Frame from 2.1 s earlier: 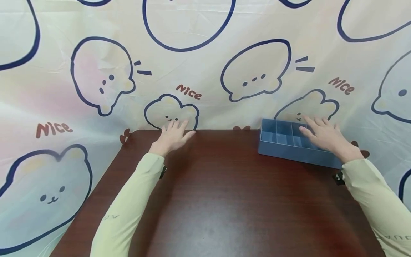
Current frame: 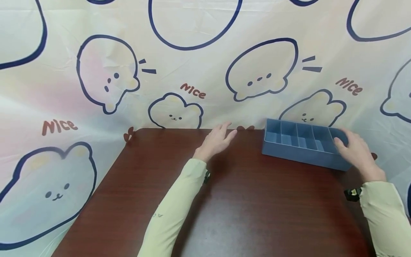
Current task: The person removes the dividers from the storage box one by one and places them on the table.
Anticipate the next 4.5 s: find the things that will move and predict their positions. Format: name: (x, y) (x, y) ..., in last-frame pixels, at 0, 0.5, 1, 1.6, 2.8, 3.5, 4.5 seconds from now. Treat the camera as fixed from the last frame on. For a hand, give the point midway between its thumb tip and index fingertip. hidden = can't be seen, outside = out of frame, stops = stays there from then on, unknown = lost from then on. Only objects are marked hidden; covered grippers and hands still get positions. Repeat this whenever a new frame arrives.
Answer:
left hand: (229, 128) (239, 131) (245, 132) (249, 135) (259, 137) (264, 136) (260, 135)
right hand: (334, 132) (338, 134) (342, 137) (346, 138) (351, 144) (349, 144) (344, 143)

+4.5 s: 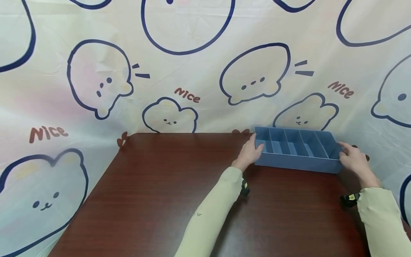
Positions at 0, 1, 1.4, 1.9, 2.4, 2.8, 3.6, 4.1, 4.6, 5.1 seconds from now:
blue storage box: (297, 150) (294, 150) (293, 150) (291, 150) (289, 150) (287, 150) (282, 150) (281, 149) stops
left hand: (254, 139) (251, 139) (249, 139) (246, 140) (245, 142) (242, 142) (238, 142) (237, 142) stops
right hand: (337, 146) (334, 146) (332, 145) (330, 145) (327, 145) (324, 144) (320, 144) (318, 144) stops

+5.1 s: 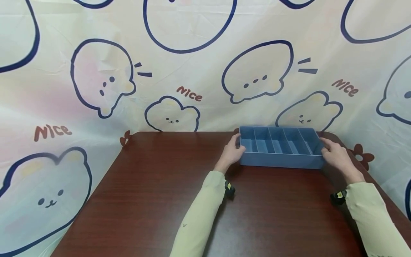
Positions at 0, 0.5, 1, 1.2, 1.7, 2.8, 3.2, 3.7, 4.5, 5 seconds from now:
blue storage box: (281, 148) (278, 147) (275, 147) (273, 146) (270, 146) (263, 146) (261, 146) (259, 146) (254, 145) (250, 145)
left hand: (237, 140) (235, 140) (232, 140) (231, 140) (227, 140) (220, 140) (218, 140) (216, 141) (211, 140) (208, 141)
right hand: (319, 142) (316, 142) (312, 141) (311, 141) (307, 141) (298, 140) (296, 139) (293, 139) (288, 139) (285, 139)

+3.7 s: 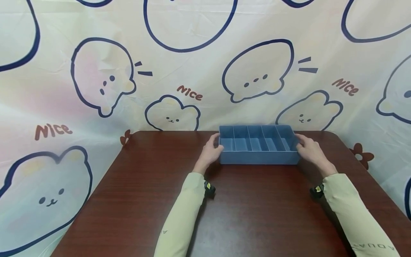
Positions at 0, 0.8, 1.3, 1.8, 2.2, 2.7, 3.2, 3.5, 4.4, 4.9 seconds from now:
blue storage box: (259, 145) (254, 144) (250, 144) (248, 144) (245, 144) (242, 144) (240, 144) (238, 144) (233, 144) (231, 144)
left hand: (216, 140) (211, 140) (208, 140) (206, 140) (204, 140) (201, 139) (199, 139) (197, 139) (192, 139) (190, 140)
right hand: (294, 138) (288, 138) (285, 138) (282, 137) (279, 137) (276, 137) (274, 137) (272, 137) (267, 137) (264, 137)

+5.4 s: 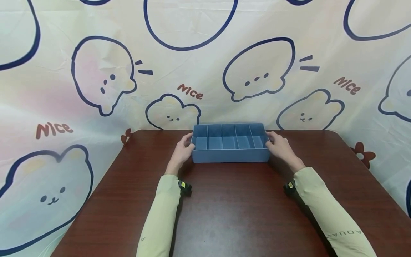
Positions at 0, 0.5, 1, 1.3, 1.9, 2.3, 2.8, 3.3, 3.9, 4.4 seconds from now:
right hand: (264, 136) (263, 136) (264, 128) (261, 126) (254, 127) (251, 129) (249, 132) (248, 133) (247, 136) (247, 137)

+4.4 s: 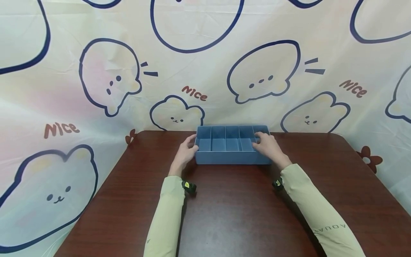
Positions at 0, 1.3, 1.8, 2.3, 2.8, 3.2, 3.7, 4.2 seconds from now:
right hand: (250, 139) (251, 139) (252, 137) (252, 137) (253, 134) (254, 133) (254, 132) (255, 129)

